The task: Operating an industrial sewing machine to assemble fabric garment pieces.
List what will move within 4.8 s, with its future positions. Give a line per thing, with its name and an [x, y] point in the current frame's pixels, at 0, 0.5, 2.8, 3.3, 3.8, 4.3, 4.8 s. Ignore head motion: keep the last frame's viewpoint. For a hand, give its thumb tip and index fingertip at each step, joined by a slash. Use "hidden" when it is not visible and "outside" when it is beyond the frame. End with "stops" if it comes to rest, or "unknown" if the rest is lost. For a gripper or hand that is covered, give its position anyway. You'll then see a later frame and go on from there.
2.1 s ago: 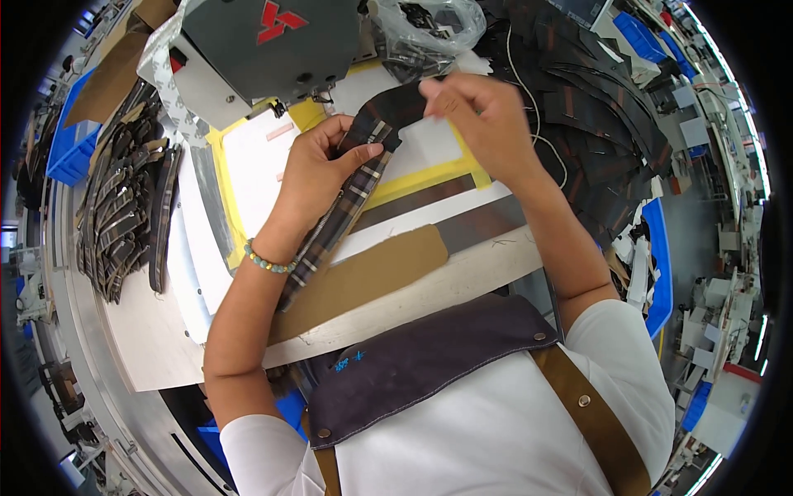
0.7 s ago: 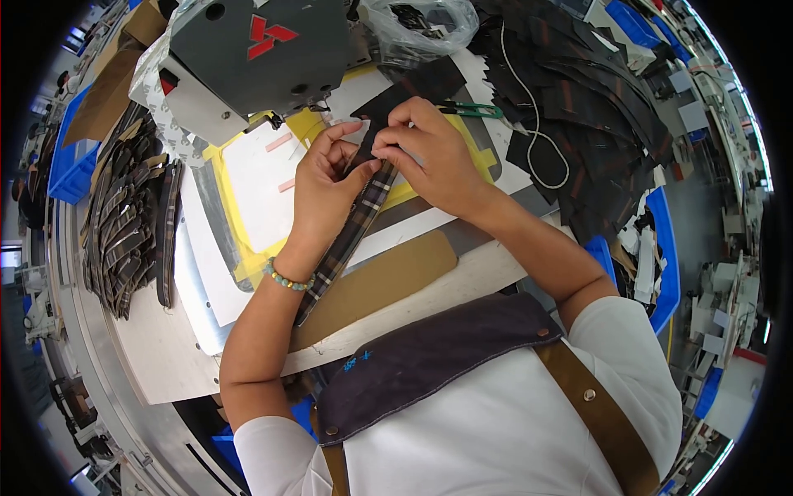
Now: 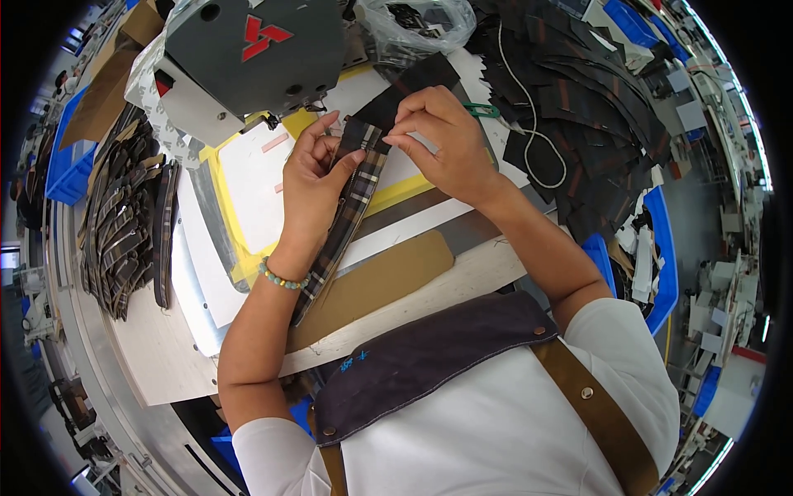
long plaid fabric strip with zipper: [359, 192] [360, 193] [331, 234] [235, 262] [252, 243] [269, 244] [269, 244]
tan rounded fabric strip: [372, 285] [372, 285] [372, 285] [372, 285] [372, 285] [395, 318] [373, 297]
left hand: [363, 157]/[343, 116] [361, 155]/[342, 115] [101, 209]/[154, 120] [89, 297]/[87, 250] [111, 286]/[106, 283] [353, 352]/[366, 315] [321, 347]/[304, 292]
right hand: [391, 148]/[400, 138] [392, 139]/[401, 131] [397, 265]/[334, 188] [349, 283]/[337, 285] [351, 206]/[334, 162] [450, 306]/[429, 286] [444, 277]/[415, 246]

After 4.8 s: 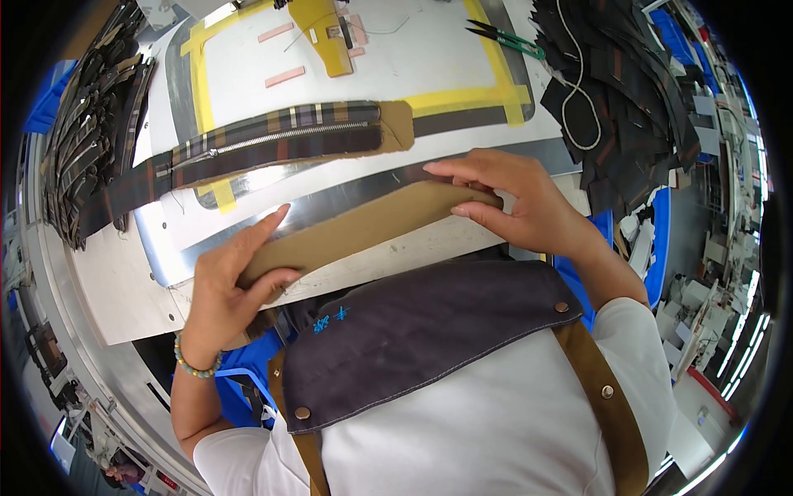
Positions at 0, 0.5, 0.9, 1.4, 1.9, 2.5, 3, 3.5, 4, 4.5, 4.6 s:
long plaid fabric strip with zipper: [242, 146] [205, 150] [199, 149] [215, 133] [225, 122] [238, 98] [247, 92] stops
tan rounded fabric strip: [369, 224] [353, 207] stops
left hand: [297, 282]/[284, 209] [327, 125]/[339, 84] [329, 121]/[331, 95] [236, 92]/[237, 90] [247, 86]/[250, 82] [265, 55]/[265, 52] [263, 58]/[262, 53] [264, 55]/[265, 51] [271, 48]/[274, 44] stops
right hand: [461, 214]/[433, 170] [405, 119]/[409, 105] [396, 106]/[409, 100] [395, 72]/[379, 23] [399, 58]/[387, 7] [360, 63]/[347, 11] [373, 55]/outside [365, 55]/[352, 13] [410, 11]/outside [412, 12]/[407, 4] [406, 20]/[399, 9]

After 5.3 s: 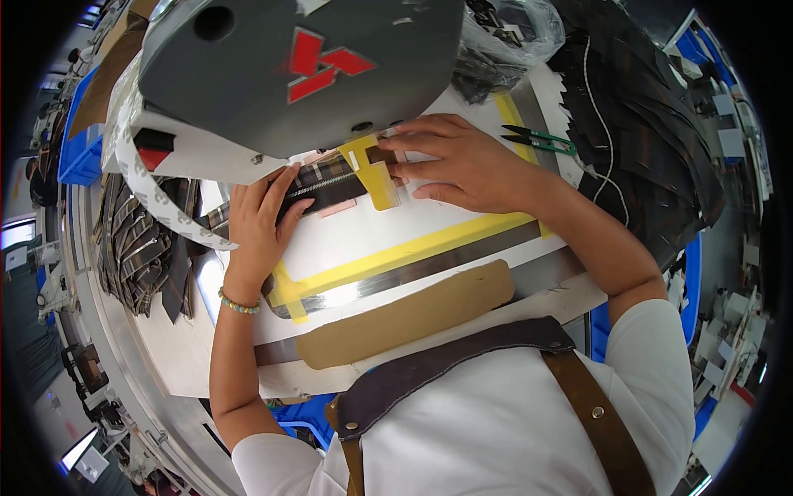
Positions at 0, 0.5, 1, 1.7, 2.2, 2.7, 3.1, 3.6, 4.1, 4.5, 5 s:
long plaid fabric strip with zipper: [297, 188] [286, 207] [292, 199] [305, 196] [310, 192] [267, 201] [266, 205] stops
left hand: [303, 197]/[294, 166] [283, 192]/[280, 187] [295, 174]/[293, 169] [303, 174]/[297, 160] [297, 187]/[307, 171] [342, 229]/[337, 180] stops
right hand: [421, 196]/[397, 175] [422, 194]/[400, 177] [435, 166]/[412, 146] [426, 197]/[398, 170] [423, 198]/[395, 169] [419, 195]/[399, 169] [427, 198]/[402, 170] [425, 199]/[400, 173] [424, 197]/[404, 174] [422, 195]/[397, 168] [424, 197]/[402, 165]

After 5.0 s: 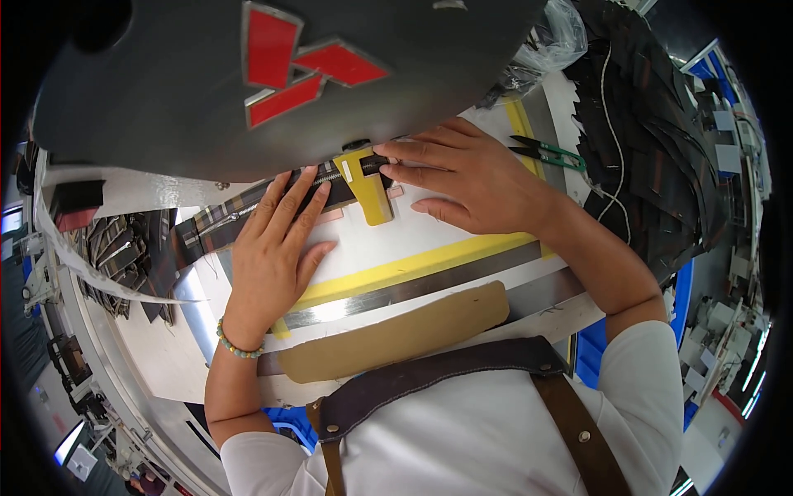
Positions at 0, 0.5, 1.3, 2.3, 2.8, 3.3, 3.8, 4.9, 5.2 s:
long plaid fabric strip with zipper: [238, 216] [239, 217] [239, 215] [225, 224] [230, 206] [232, 188] [211, 213] [233, 205] [237, 205]
left hand: [323, 244]/[324, 187] [323, 245]/[322, 188] [323, 246]/[325, 187] [208, 259]/[193, 225] [168, 269]/[161, 248] [151, 251]/[156, 241] [136, 324]/[126, 321] [343, 302]/[351, 290] [337, 302]/[347, 291]
right hand: [418, 209]/[395, 173] [415, 212]/[394, 173] [413, 193]/[389, 165] [438, 180]/[406, 166] outside outside [602, 326]/[604, 354] [508, 35]/[507, 30] [518, 43]/[514, 41]

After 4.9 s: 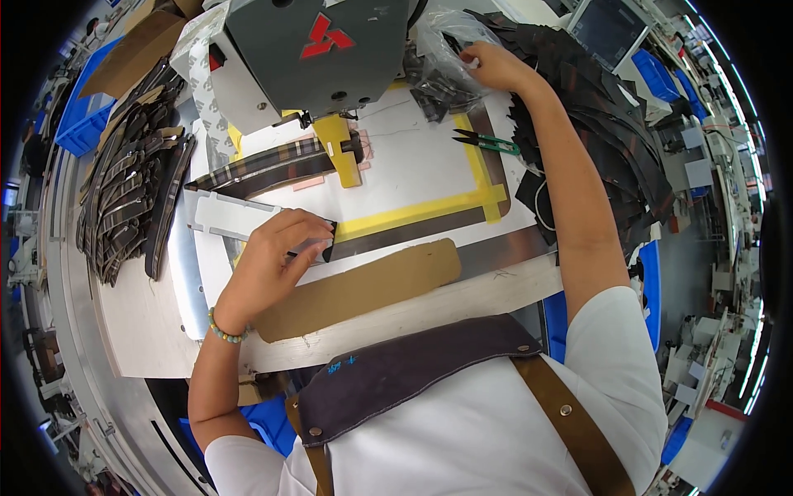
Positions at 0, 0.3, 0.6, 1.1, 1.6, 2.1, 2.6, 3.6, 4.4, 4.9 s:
small plaid fabric tab: hidden hidden hidden [489, 59] [450, 105] [364, 198] [393, 204] stops
left hand: [319, 250]/[326, 238] [314, 248]/[323, 237] [309, 241]/[316, 229] [332, 190]/[342, 164] [337, 181]/[346, 167] [353, 204]/[350, 199] [318, 204]/[313, 161] [315, 206]/[313, 163] [322, 209]/[320, 164] [324, 209]/[321, 159]
right hand: [462, 66]/[463, 62] [471, 72]/[469, 71] [486, 84]/[474, 81] [494, 48]/[485, 43] [461, 97]/[453, 94] [373, 190]/[372, 190] [390, 173]/[366, 157] [399, 161]/[377, 147] [380, 188]/[367, 156] [376, 188]/[363, 152]

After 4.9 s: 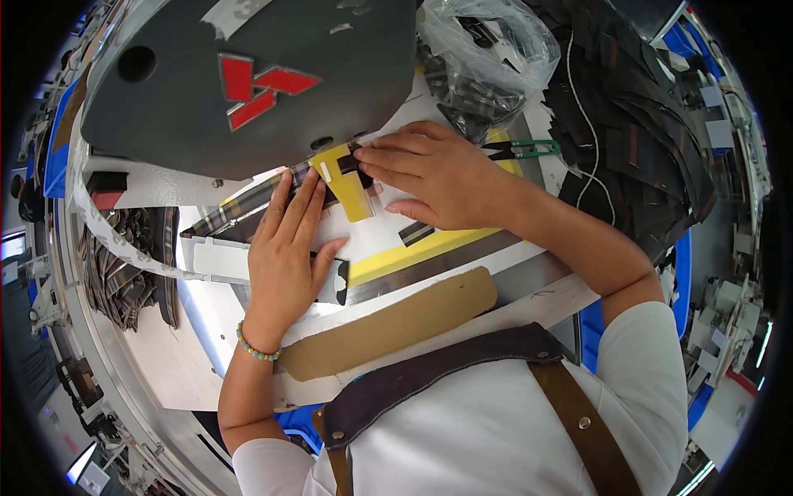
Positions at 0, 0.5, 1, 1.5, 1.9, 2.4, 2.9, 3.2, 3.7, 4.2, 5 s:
small plaid fabric tab: [415, 232] [415, 232] [413, 241] [379, 243] [371, 233] [371, 232] [350, 170] stops
left hand: [336, 240]/[321, 184] [334, 238]/[322, 185] [340, 261]/[339, 230] [352, 250]/[357, 238] [350, 238]/[351, 225] [355, 236]/[362, 234] [339, 220]/[337, 183] [356, 227]/[347, 175] [350, 224]/[342, 173] [359, 225]/[346, 176] [352, 227]/[340, 177]
right hand: [392, 209]/[371, 168] [400, 186]/[382, 158] [426, 240]/[422, 233] [415, 237]/[396, 237] [388, 235]/[380, 225] [381, 231]/[379, 226] [368, 155]/[366, 156] [363, 156]/[362, 155] [397, 188]/[369, 169] stops

